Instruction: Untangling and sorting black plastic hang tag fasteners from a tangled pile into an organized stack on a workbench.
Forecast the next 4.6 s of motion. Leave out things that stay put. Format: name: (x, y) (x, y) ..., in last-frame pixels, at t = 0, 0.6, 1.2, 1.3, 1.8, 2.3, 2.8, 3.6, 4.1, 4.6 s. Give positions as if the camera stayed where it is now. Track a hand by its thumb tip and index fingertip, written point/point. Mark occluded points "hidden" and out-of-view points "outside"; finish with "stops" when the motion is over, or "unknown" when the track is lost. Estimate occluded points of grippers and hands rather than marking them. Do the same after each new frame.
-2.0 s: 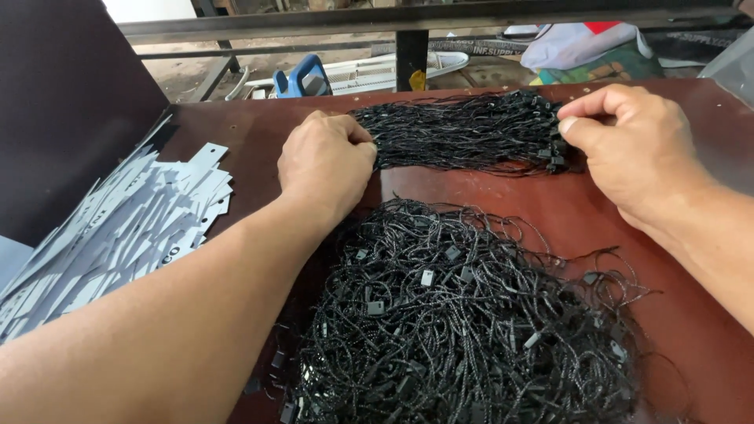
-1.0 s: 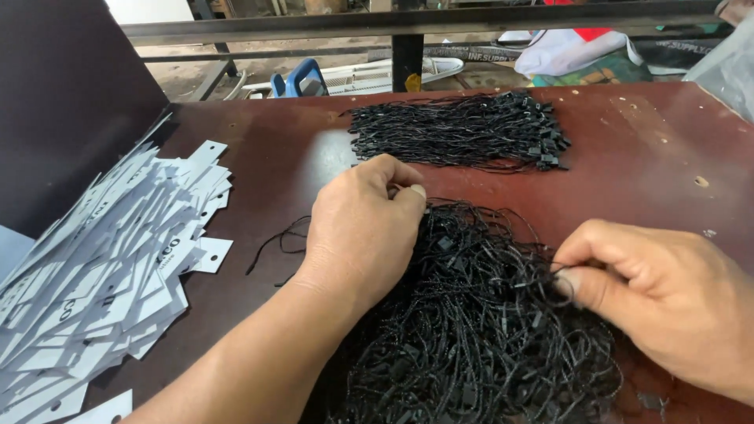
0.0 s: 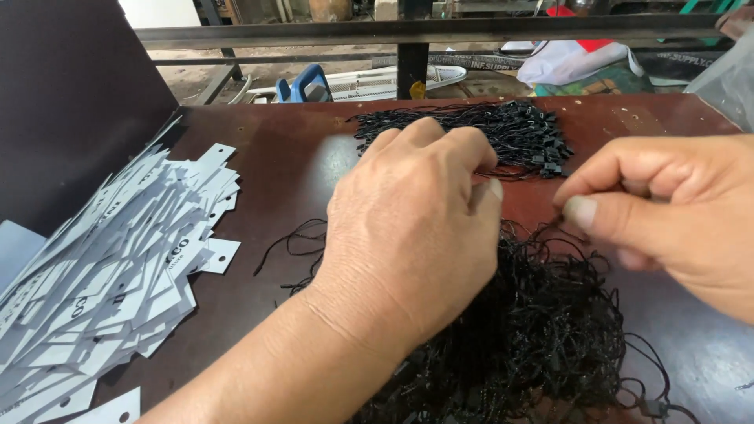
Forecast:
tangled pile of black tag fasteners: (495, 330) (506, 336) (482, 323) (478, 322) (458, 316) (458, 316) (458, 316) (458, 316) (477, 326) (469, 327)
black string tag fastener: (548, 227) (580, 163) (587, 186) (588, 192) (590, 155) (574, 112) (477, 123) hidden hidden hidden
left hand: (486, 186)/(480, 181) (571, 182)/(549, 217) (419, 170)/(438, 196) (395, 168)/(413, 193) (555, 163)/(512, 103) (438, 184)/(440, 217) (373, 123)/(373, 138) (340, 124)/(352, 123) (445, 209)/(455, 212) (439, 207)/(449, 214)
right hand: (572, 208)/(558, 210) (602, 132)/(601, 130) (595, 169)/(597, 150) (599, 158)/(592, 141) (601, 123)/(582, 128) (711, 42)/(701, 34) (568, 120)/(580, 115) (560, 152)/(550, 142) (574, 238)/(567, 248) (502, 227)/(483, 220)

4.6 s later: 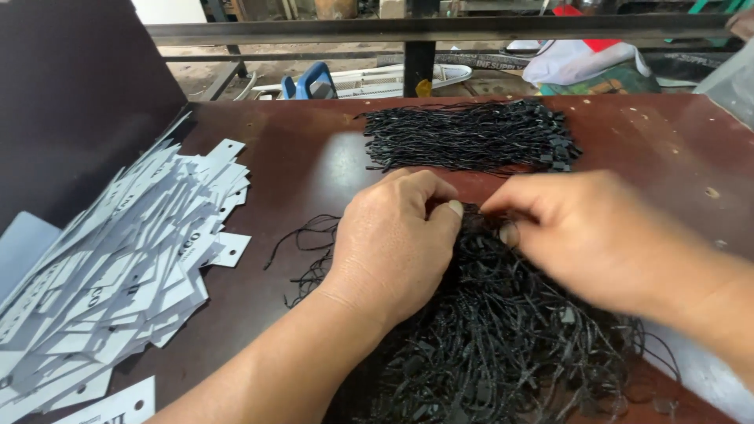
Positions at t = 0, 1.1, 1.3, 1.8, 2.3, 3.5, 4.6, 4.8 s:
tangled pile of black tag fasteners: (477, 324) (503, 332) (503, 332) (503, 332) (503, 332) (475, 329) stops
black string tag fastener: hidden (604, 191) (587, 134) (506, 150) (479, 130) hidden hidden hidden
left hand: (448, 205)/(457, 212) (564, 172)/(534, 147) (601, 156)/(591, 166) (404, 147)/(403, 170) (377, 130)/(379, 142) (455, 178)/(448, 197) (462, 276)/(441, 233) (465, 277)/(442, 234)
right hand: (510, 226)/(490, 219) (610, 123)/(599, 113) (599, 97)/(588, 86) (605, 134)/(609, 130) (575, 121)/(578, 127) (513, 255)/(502, 239) (548, 223)/(543, 216) (559, 206)/(553, 214)

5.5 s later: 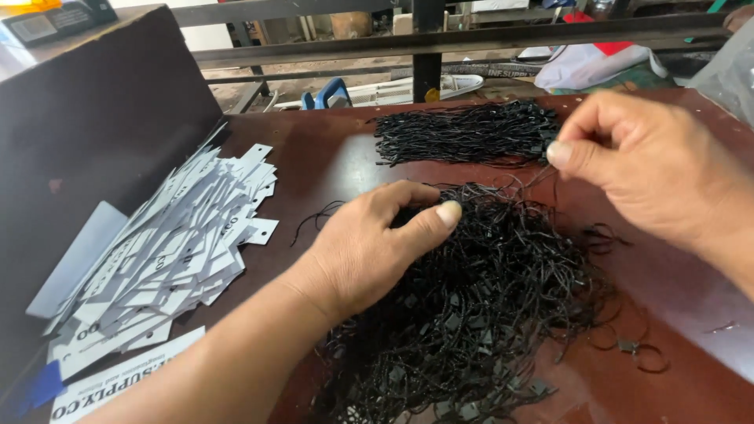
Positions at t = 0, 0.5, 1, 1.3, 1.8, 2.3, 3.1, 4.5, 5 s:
tangled pile of black tag fasteners: (459, 300) (446, 283) (446, 283) (446, 283) (446, 283) (446, 283) (465, 285) (452, 289) (452, 289)
black string tag fastener: (536, 177) (520, 103) (589, 74) (494, 105) (470, 123) hidden hidden hidden hidden
black string tag fastener: hidden hidden hidden hidden hidden hidden hidden (539, 107) (551, 79)
left hand: (456, 216)/(438, 204) (531, 174)/(474, 126) (495, 147)/(486, 170) (400, 118)/(400, 139) (386, 127)/(388, 132) (379, 130)/(380, 126) (439, 196)/(436, 204) (535, 126)/(523, 146) (530, 158)/(520, 171)
right hand: (549, 152)/(557, 155) (573, 41)/(587, 49) outside (600, 70)/(605, 69) (548, 113)/(551, 115) (560, 125)/(549, 116) (590, 230)/(592, 239) (553, 53)/(557, 56) unknown

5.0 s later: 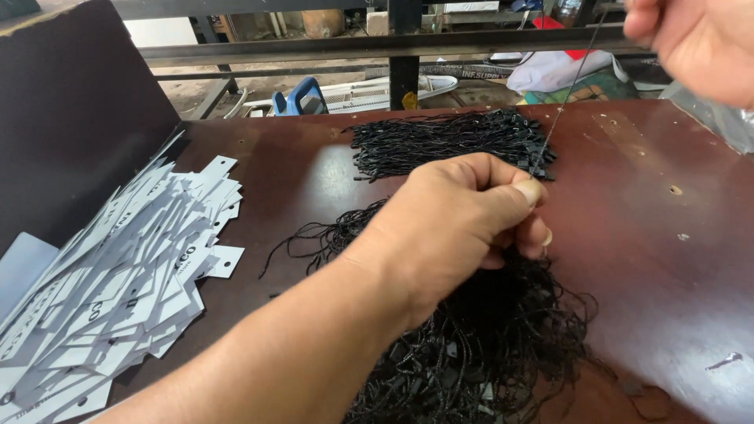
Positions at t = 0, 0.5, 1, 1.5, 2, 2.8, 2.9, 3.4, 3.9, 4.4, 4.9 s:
tangled pile of black tag fasteners: (465, 336) (465, 336) (465, 336) (465, 336) (465, 336) (455, 313) (457, 310) (455, 314) (453, 311) (468, 316) (464, 315)
black string tag fastener: (565, 100) (530, 80) (472, 121) (457, 141) (446, 144) hidden hidden hidden hidden hidden hidden
black string tag fastener: hidden hidden hidden hidden hidden hidden hidden hidden hidden (465, 187) (495, 135)
left hand: (539, 188)/(529, 204) (432, 136)/(436, 151) (370, 138)/(365, 152) (364, 145)/(368, 152) (360, 148)/(363, 156) (402, 198)/(426, 192) (386, 193)/(405, 175) (394, 222)/(413, 221) (420, 150)/(426, 170) (457, 183)/(455, 171) (399, 193)/(414, 177)

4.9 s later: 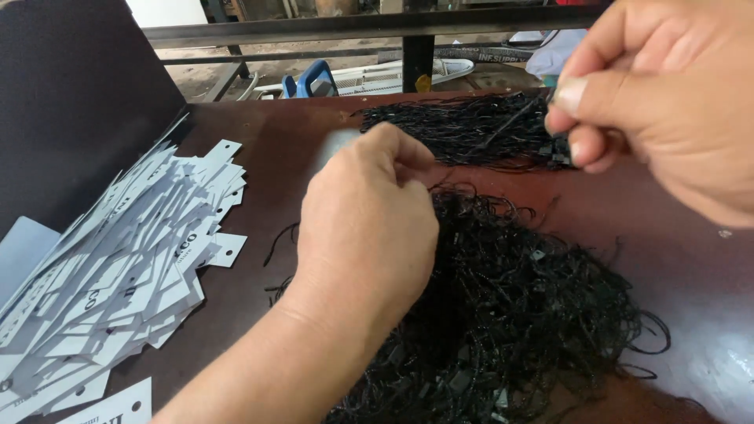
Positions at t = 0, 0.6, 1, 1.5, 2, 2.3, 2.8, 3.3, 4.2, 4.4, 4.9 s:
tangled pile of black tag fasteners: (477, 312) (452, 305) (452, 305) (452, 305) (452, 305) (452, 305) (474, 307) (476, 306) (479, 300) (484, 312) (489, 308)
black string tag fastener: (518, 115) (505, 98) (487, 106) (478, 129) hidden hidden hidden hidden hidden hidden hidden
black string tag fastener: hidden hidden hidden hidden hidden hidden hidden hidden (597, 217) (600, 211) (610, 203)
left hand: (410, 179)/(427, 162) (388, 102)/(391, 139) (391, 106)/(397, 121) (378, 125)/(388, 132) (362, 126)/(379, 132) (386, 126)/(403, 131) (448, 224)/(435, 219) (443, 228)/(437, 219) (453, 219)/(434, 212) (487, 240)/(444, 207) (463, 240)/(444, 217)
right hand: (557, 92)/(570, 88) (629, 85)/(635, 80) (584, 105)/(589, 102) (574, 121)/(569, 126) (582, 119)/(580, 128) (639, 109)/(650, 103) (584, 218)/(568, 210) (573, 238)/(550, 232) (605, 215)/(593, 197) (617, 205)/(587, 200) (622, 198)/(599, 195)

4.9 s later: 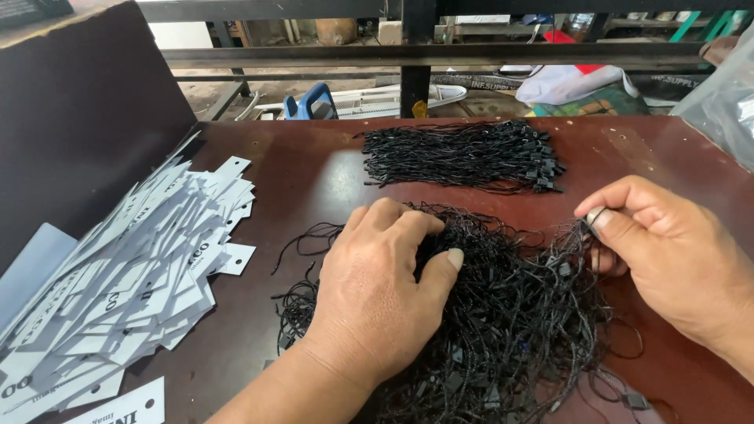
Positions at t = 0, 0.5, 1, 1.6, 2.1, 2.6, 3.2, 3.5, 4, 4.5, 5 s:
black string tag fastener: (586, 224) (579, 223) (580, 226) (606, 134) (505, 190) (549, 155) (522, 179) (527, 192) (525, 182) (533, 199) (509, 208)
left hand: (454, 253)/(436, 233) (450, 249)/(437, 234) (473, 239)/(447, 217) (588, 218)/(582, 234) (471, 118)/(481, 126) (457, 154)/(447, 162) (478, 185)/(485, 216) (487, 210)/(485, 188) (491, 168)/(496, 188) (493, 223)/(465, 249) (506, 196)/(503, 204)
right hand: (596, 220)/(576, 216) (590, 224)/(576, 207) (595, 202)/(590, 183) (643, 44)/(632, 33) (525, 214)/(504, 182) (573, 168)/(549, 169) (554, 186)/(526, 192) (551, 194)/(524, 207) (547, 202)/(516, 208) (554, 184)/(528, 171) (504, 242)/(486, 227)

